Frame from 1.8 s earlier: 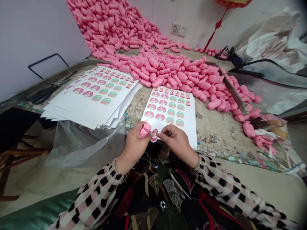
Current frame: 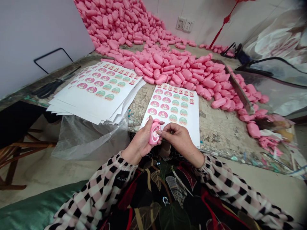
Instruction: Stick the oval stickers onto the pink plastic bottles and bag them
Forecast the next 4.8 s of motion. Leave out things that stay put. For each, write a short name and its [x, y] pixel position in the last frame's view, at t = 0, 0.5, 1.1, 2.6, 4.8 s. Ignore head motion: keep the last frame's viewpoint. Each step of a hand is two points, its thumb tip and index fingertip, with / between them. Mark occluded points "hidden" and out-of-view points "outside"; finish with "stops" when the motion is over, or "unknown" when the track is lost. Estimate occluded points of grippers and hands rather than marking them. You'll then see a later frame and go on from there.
pink plastic bottle: [154, 134] [156, 136] [156, 141] [92, 153] [96, 144]
pink oval sticker: [156, 134] [156, 137] [156, 142] hidden hidden
clear plastic bag: [90, 139] [90, 139] [90, 139] [90, 139] [88, 145]
left hand: [152, 117]/[163, 123] [150, 119]/[166, 125] [151, 122]/[167, 129] [93, 144]/[92, 141] [31, 173]/[33, 181]
right hand: [159, 131]/[163, 134] [157, 135]/[164, 141] [159, 131]/[168, 139] [174, 127]/[176, 126] [190, 109]/[195, 115]

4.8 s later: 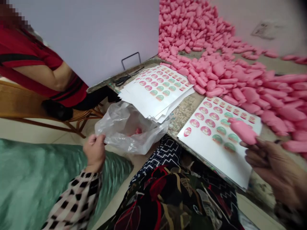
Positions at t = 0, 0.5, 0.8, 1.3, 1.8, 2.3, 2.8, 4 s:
pink plastic bottle: [244, 132] [258, 142] [242, 153] [197, 149] [184, 145] [187, 148] [187, 148] hidden
clear plastic bag: [130, 129] [127, 130] [124, 131] [117, 133] stops
right hand: [251, 138]/[258, 148] [271, 151]/[264, 155] [256, 161]/[246, 161] [216, 168]/[205, 158] [201, 132]/[198, 133] [197, 131]/[196, 132] [201, 132]/[199, 133] [200, 134]/[198, 136]

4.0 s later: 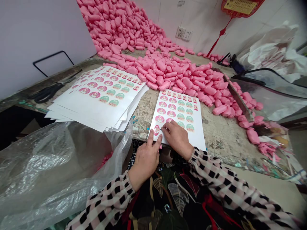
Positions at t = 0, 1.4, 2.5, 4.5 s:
pink plastic bottle: hidden [161, 146] [152, 145] [80, 154]
pink oval sticker: [157, 130] [159, 126] [152, 146] [78, 154]
left hand: [157, 149]/[162, 136] [156, 150]/[162, 136] [145, 127]/[157, 135] [73, 148]/[70, 145]
right hand: [164, 128]/[164, 129] [162, 125]/[167, 125] [157, 143]/[160, 143] [190, 150]/[179, 141]

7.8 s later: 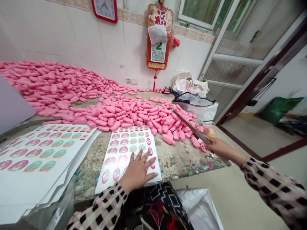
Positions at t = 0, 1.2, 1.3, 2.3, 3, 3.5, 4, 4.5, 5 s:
long L-shaped raking stick: hidden [102, 123] [102, 123] [153, 143] [158, 149] [173, 119] [182, 118] [190, 117] [191, 117]
heap of pink plastic bottles: [137, 115] [136, 113] [136, 113] [153, 119] [153, 121] [147, 120] stops

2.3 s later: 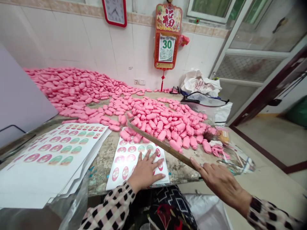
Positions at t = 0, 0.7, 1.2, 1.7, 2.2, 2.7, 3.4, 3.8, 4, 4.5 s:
long L-shaped raking stick: [161, 144] [166, 150] [182, 120] [191, 119] [200, 118] [201, 118] [206, 124] stops
heap of pink plastic bottles: [161, 119] [161, 122] [154, 120] stops
pink plastic bottle: hidden hidden [176, 145] [176, 145] [176, 145] [176, 145] [172, 149] [154, 152] [152, 157] [142, 155]
right hand: [211, 170]/[193, 160] [213, 174]/[197, 165] [198, 158]/[199, 144] unknown

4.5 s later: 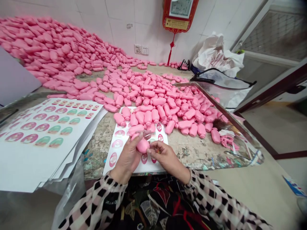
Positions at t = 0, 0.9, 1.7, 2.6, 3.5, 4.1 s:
pink plastic bottle: [142, 145] [140, 146] [140, 147] [141, 148] [160, 137] [160, 137]
left hand: [143, 135]/[145, 132] [148, 138]/[146, 137] [147, 138]/[146, 138] [147, 138]/[147, 137] [161, 140]/[163, 133] [162, 140]/[163, 132]
right hand: [153, 148]/[152, 145] [147, 126]/[147, 114] [160, 128]/[162, 117] unknown

